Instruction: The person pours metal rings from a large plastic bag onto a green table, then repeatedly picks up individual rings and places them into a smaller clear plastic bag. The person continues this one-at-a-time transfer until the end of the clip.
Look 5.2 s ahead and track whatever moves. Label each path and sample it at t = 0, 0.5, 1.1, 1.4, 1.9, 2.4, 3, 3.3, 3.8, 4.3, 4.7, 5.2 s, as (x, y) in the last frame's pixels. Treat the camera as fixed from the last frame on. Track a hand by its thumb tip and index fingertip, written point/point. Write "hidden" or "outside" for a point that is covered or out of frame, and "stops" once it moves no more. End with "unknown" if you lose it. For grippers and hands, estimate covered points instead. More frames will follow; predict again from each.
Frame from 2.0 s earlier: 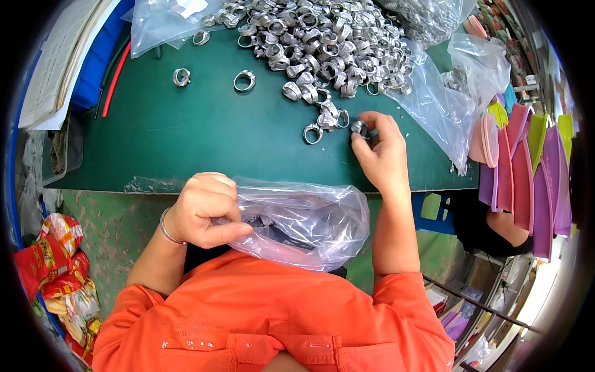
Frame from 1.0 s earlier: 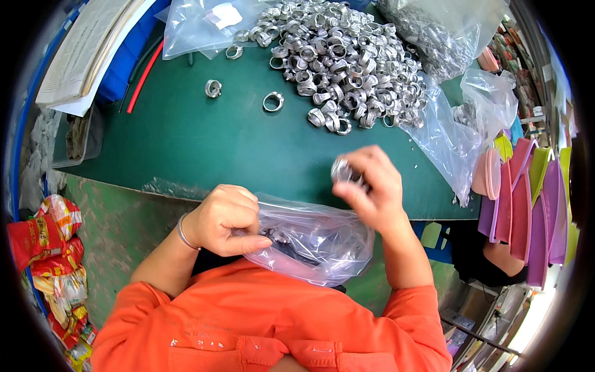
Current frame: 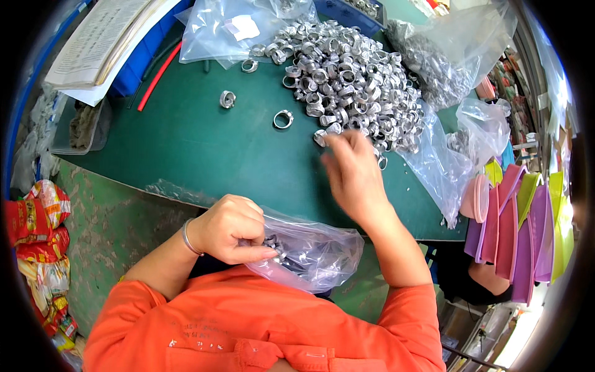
small clear plastic bag: (305, 253) (305, 251) (306, 251) (306, 252) (305, 251) (305, 251) (304, 252) (295, 252) (304, 251) (287, 258) (301, 253) (300, 250)
silver metal ring: (283, 119) (283, 119) (283, 119) (283, 119) (283, 119) (283, 119) (283, 119) (283, 119) (283, 119) (283, 119) (283, 119) (276, 184)
bunch of silver metal rings: hidden hidden hidden hidden (343, 181) (348, 183) (332, 186) (321, 229) hidden hidden hidden hidden
bunch of silver metal rings: hidden hidden hidden hidden (346, 157) (346, 157) (346, 157) (346, 157) (332, 159) (303, 242) hidden hidden
right hand: (322, 162)/(328, 141) (321, 150)/(321, 137) (299, 131)/(301, 105) (311, 179)/(310, 157) (387, 171)/(387, 155) (359, 197)/(369, 170) (327, 188)/(334, 175) (309, 236)/(319, 220) (327, 171)/(336, 139) (291, 250)/(297, 234) (279, 81)/(285, 62) (285, 185)/(287, 149)

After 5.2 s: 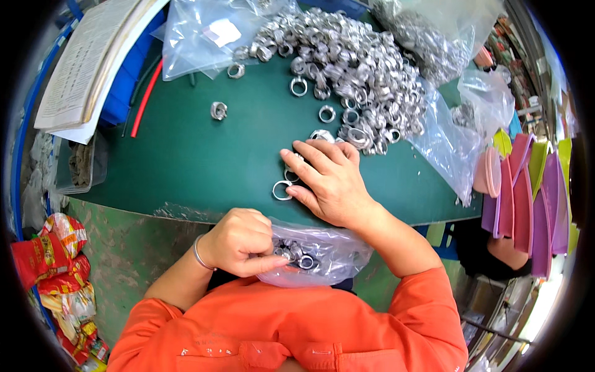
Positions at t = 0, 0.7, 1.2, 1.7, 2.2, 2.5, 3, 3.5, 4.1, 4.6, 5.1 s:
silver metal ring: (282, 191) (295, 181) (295, 181) (295, 181) (295, 181) (295, 181) (316, 189) hidden hidden hidden hidden
bunch of silver metal rings: hidden (356, 178) (346, 192) (365, 187) hidden hidden hidden hidden hidden hidden hidden
bunch of silver metal rings: hidden (310, 192) (310, 192) (310, 192) (312, 190) (308, 201) (312, 205) hidden hidden hidden hidden
bunch of silver metal rings: hidden (334, 154) (334, 154) (334, 154) (334, 154) (334, 154) (334, 154) (333, 155) (334, 172) hidden hidden
left hand: (283, 260)/(257, 258) (281, 257)/(252, 257) (283, 256)/(254, 255) (284, 256)/(256, 255) (285, 251)/(257, 251) (286, 253)/(258, 253) (292, 249)/(268, 248) (284, 240)/(248, 247) (284, 242)/(248, 249) (275, 240)/(245, 247) (279, 244)/(245, 251)
right hand: (292, 189)/(288, 153) (350, 185)/(360, 166) (333, 194)/(348, 182) (346, 182)/(368, 178) (320, 196)/(325, 181) (308, 208)/(317, 181) (306, 210)/(306, 195) (346, 165)/(339, 141) (321, 168)/(328, 153) (338, 144)/(345, 113) (380, 169)/(377, 153)

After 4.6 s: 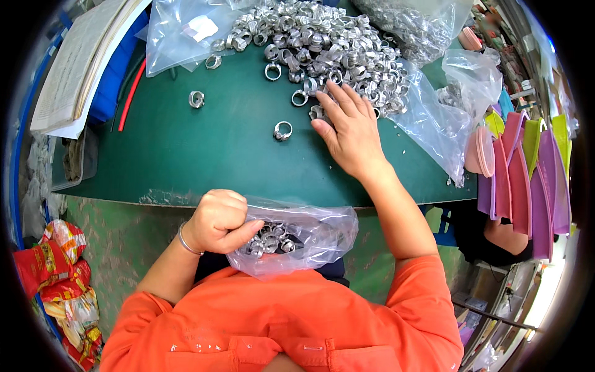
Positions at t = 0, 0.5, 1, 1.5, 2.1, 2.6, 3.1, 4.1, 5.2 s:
small clear plastic bag: (295, 238) (295, 238) (295, 237) (293, 238) (292, 238) (288, 237) (289, 236) (287, 235) (283, 233)
bunch of silver metal rings: hidden hidden (371, 147) (346, 157) (359, 152) hidden hidden hidden hidden
bunch of silver metal rings: hidden (309, 145) (309, 145) (309, 145) (309, 145) (313, 157) (311, 159) hidden hidden
bunch of silver metal rings: hidden (314, 102) (314, 102) (314, 102) (314, 102) (314, 102) (314, 102) (320, 138) hidden
left hand: (255, 221)/(225, 230) (259, 225)/(225, 233) (259, 224)/(224, 232) (254, 223)/(224, 232) (258, 222)/(225, 231) (261, 222)/(225, 231) (262, 225)/(226, 231) (264, 228)/(227, 233) (267, 233)/(229, 236)
right hand: (315, 124)/(320, 94) (359, 146)/(354, 130) (352, 149)/(363, 140) (327, 163)/(326, 138) (345, 155)/(356, 141) (299, 166)/(303, 134) (295, 163)/(301, 145) (303, 140)/(308, 125) (277, 115)/(273, 86)

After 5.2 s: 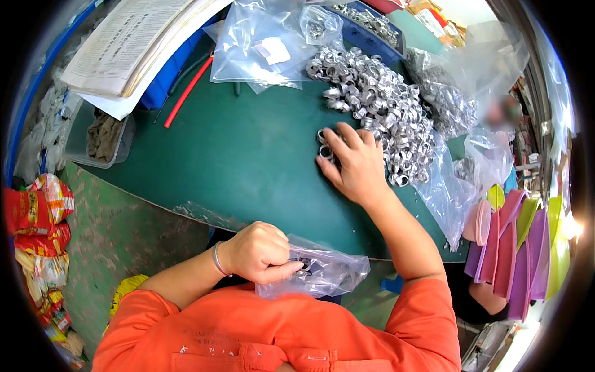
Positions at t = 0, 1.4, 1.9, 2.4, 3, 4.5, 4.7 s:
bunch of silver metal rings: hidden (379, 216) (375, 210) (356, 253) hidden hidden hidden
bunch of silver metal rings: hidden (346, 200) (346, 200) (346, 200) (353, 204) (351, 206) (356, 213)
left hand: (298, 267)/(262, 264) (284, 254)/(254, 257) (284, 254)/(254, 257) (285, 254)/(255, 258) (290, 256)/(254, 257) stops
right hand: (323, 160)/(327, 133) (369, 215)/(379, 198) (367, 207)/(378, 197) (337, 252)/(356, 238) (350, 219)/(371, 210) (336, 206)/(352, 206) (340, 216)/(357, 219)

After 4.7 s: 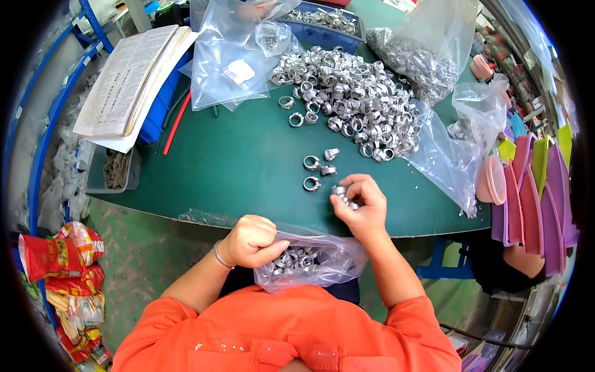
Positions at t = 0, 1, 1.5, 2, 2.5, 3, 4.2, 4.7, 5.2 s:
pair of silver metal rings: (311, 173) (311, 173) (311, 173) (311, 173) (324, 173) hidden hidden hidden hidden
bunch of silver metal rings: hidden hidden hidden hidden hidden hidden (356, 177) (351, 196) (349, 191)
right hand: (330, 202)/(347, 201) (351, 162)/(344, 139) (333, 171)/(333, 141) (304, 236)/(306, 215) (326, 181)/(327, 170) (290, 128)/(294, 105) (354, 180)/(358, 161) (338, 211)/(347, 183) (338, 194)/(350, 186)

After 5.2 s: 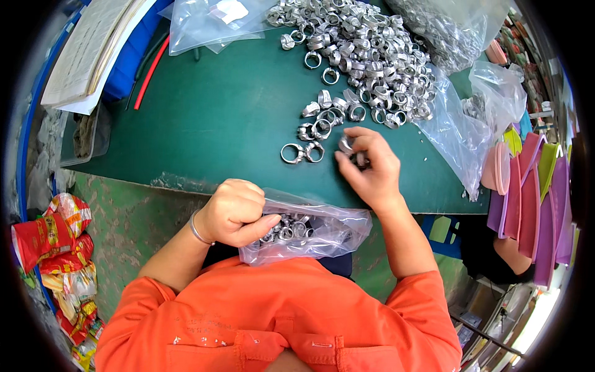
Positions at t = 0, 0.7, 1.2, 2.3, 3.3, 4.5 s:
small clear plastic bag: (305, 229) (292, 230) (298, 230) (300, 225) (322, 220) (322, 220)
bunch of silver metal rings: (333, 107) (333, 107) (333, 107) (333, 107) (333, 107) (319, 122)
left hand: (270, 215)/(238, 223) (267, 210)/(236, 219) (270, 211)/(236, 218) (244, 240)/(242, 241) (289, 162)/(288, 132) (302, 132)/(308, 105)
right hand: (339, 156)/(355, 147) (318, 215)/(329, 196) (315, 169)/(316, 142) (294, 254)/(293, 216) (381, 143)/(381, 123) (324, 143)/(328, 108)

